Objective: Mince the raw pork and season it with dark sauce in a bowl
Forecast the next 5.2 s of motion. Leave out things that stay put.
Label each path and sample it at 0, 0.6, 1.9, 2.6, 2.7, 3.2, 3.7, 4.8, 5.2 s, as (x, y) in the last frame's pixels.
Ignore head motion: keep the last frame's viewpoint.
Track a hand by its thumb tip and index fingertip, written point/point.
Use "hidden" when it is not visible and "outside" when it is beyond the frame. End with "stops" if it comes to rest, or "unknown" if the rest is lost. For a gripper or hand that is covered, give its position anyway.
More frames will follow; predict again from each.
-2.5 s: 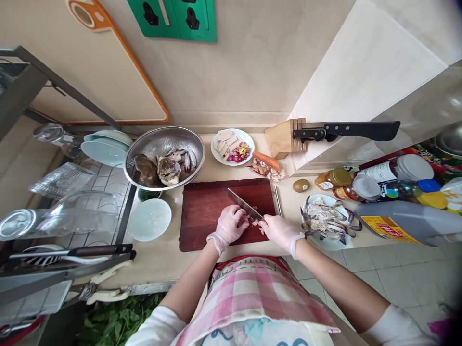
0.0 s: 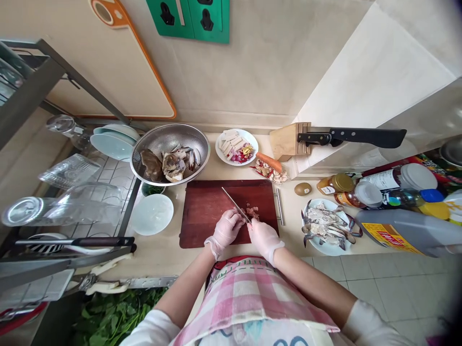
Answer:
steel cleaver with black handle: (238, 208) (237, 209) (244, 206) (245, 207) (240, 205) (250, 208) (240, 203) (240, 206) (242, 208)
right hand: (253, 228)/(254, 234) (251, 226)/(252, 230) (255, 220)/(257, 224) (252, 220)/(254, 225) (252, 219)/(254, 222) (255, 222)/(257, 226) (251, 218)/(254, 223) stops

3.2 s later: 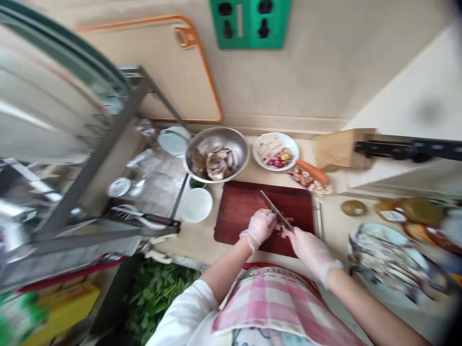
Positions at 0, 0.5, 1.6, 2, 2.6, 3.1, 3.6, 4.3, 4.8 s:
steel cleaver with black handle: (279, 214) (269, 207) (269, 211) (271, 213) (269, 211) (266, 209) (265, 207) (266, 213) (262, 210)
chopped raw pork: (282, 227) (273, 220) (275, 226) (276, 227) (274, 224) (274, 218) stops
left hand: (273, 220)/(272, 221) (271, 218)/(270, 221) (269, 222)/(271, 222) (269, 223)/(271, 222) (267, 224)/(270, 222) (265, 222)/(270, 220) (266, 224)/(270, 222) (262, 224)/(266, 225) (262, 225)/(266, 225)
right hand: (284, 231)/(285, 236) (280, 226)/(282, 231) (279, 228)/(281, 233) (279, 228)/(281, 234) (276, 227)/(278, 233) (276, 227)/(277, 232) (275, 226)/(276, 232) stops

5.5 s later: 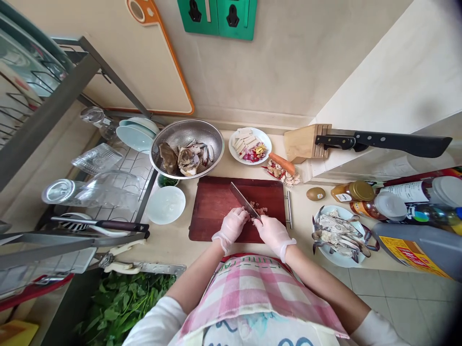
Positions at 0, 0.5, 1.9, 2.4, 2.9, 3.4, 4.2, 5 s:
steel cleaver with black handle: (247, 205) (245, 205) (244, 203) (245, 207) (241, 202) (259, 196) (265, 200) (267, 200)
left hand: (247, 219)/(249, 217) (245, 217)/(248, 216) (240, 219)/(244, 216) (240, 215)/(242, 216) (238, 215)/(240, 217) (250, 216)/(253, 218) (252, 214)/(250, 217) (266, 230)/(266, 230)
right hand: (257, 219)/(259, 226) (256, 221)/(258, 226) (253, 218)/(255, 224) (252, 221)/(255, 226) (250, 219)/(253, 224) (263, 210)/(264, 220) (278, 217)/(277, 217) (278, 218)/(280, 221)

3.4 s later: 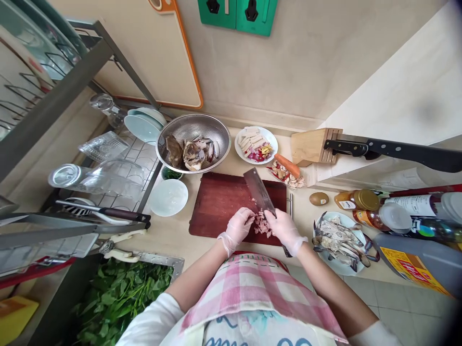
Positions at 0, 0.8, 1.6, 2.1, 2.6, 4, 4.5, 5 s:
steel cleaver with black handle: (261, 196) (267, 200) (269, 201) (260, 210) (252, 217) (274, 204) (259, 212) (272, 207)
left hand: (251, 215)/(254, 217) (253, 214)/(251, 216) (266, 231)/(266, 230) (245, 224)/(245, 227) (231, 226)/(235, 229) stops
right hand: (264, 210)/(265, 220) (279, 218)/(278, 218) (279, 219)/(280, 223) (273, 227)/(274, 231) (269, 231)/(271, 234) (282, 221)/(283, 225) (271, 227)/(273, 231) (281, 224)/(282, 229)

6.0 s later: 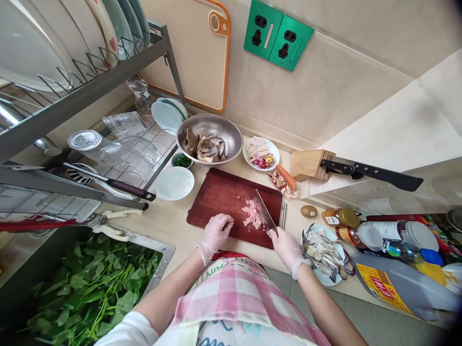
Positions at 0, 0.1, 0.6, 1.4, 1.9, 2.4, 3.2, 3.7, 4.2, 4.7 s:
steel cleaver with black handle: (266, 214) (267, 212) (267, 217) (276, 217) (273, 219) (275, 227) (265, 224) (266, 234) (293, 247) (283, 216)
chopped raw pork: (253, 213) (253, 213) (253, 213) (253, 213) (253, 213) (261, 211) (266, 211) (260, 209) (258, 214) (258, 214)
left hand: (231, 222)/(232, 224) (230, 222)/(232, 224) (228, 221)/(229, 223) (248, 236)/(254, 222) (255, 248)/(262, 230) (263, 224)/(264, 205) (236, 205)/(241, 191) (268, 238)/(276, 223) (247, 209)/(250, 198) (260, 228)/(265, 217)
right hand: (272, 231)/(272, 237) (272, 230)/(272, 237) (273, 233)/(273, 239) (274, 226)/(274, 230) (269, 231)/(268, 231) (272, 241)/(274, 243) (276, 256)/(269, 237) (278, 257)/(265, 247) (296, 278)/(293, 268) (289, 239)/(286, 230)

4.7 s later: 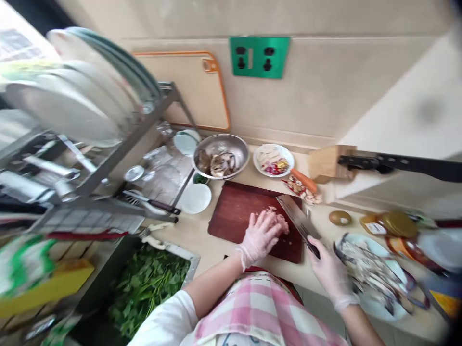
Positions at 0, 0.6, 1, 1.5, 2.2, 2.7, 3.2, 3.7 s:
steel cleaver with black handle: (300, 223) (274, 205) (274, 205) (274, 205) (291, 215) (300, 223) (301, 251) (277, 238)
chopped raw pork: (276, 221) (276, 221) (276, 221) (276, 221) (276, 221) (274, 222) (276, 225) (266, 223)
empty white bowl: (195, 198) (195, 198) (197, 201) (224, 220) stops
left hand: (274, 238)/(279, 225) (266, 237)/(274, 228) (254, 231)/(262, 222) (236, 250)/(244, 243) (256, 242)/(260, 233) (261, 219)/(267, 209) (269, 222)/(277, 216) (278, 232)/(265, 210)
right hand: (309, 250)/(307, 239) (229, 199)/(230, 198) (208, 198)/(208, 196) (235, 216)/(234, 217) (300, 239)/(300, 230) (310, 246)/(307, 238) (302, 270)/(304, 280) (279, 253)/(280, 260)

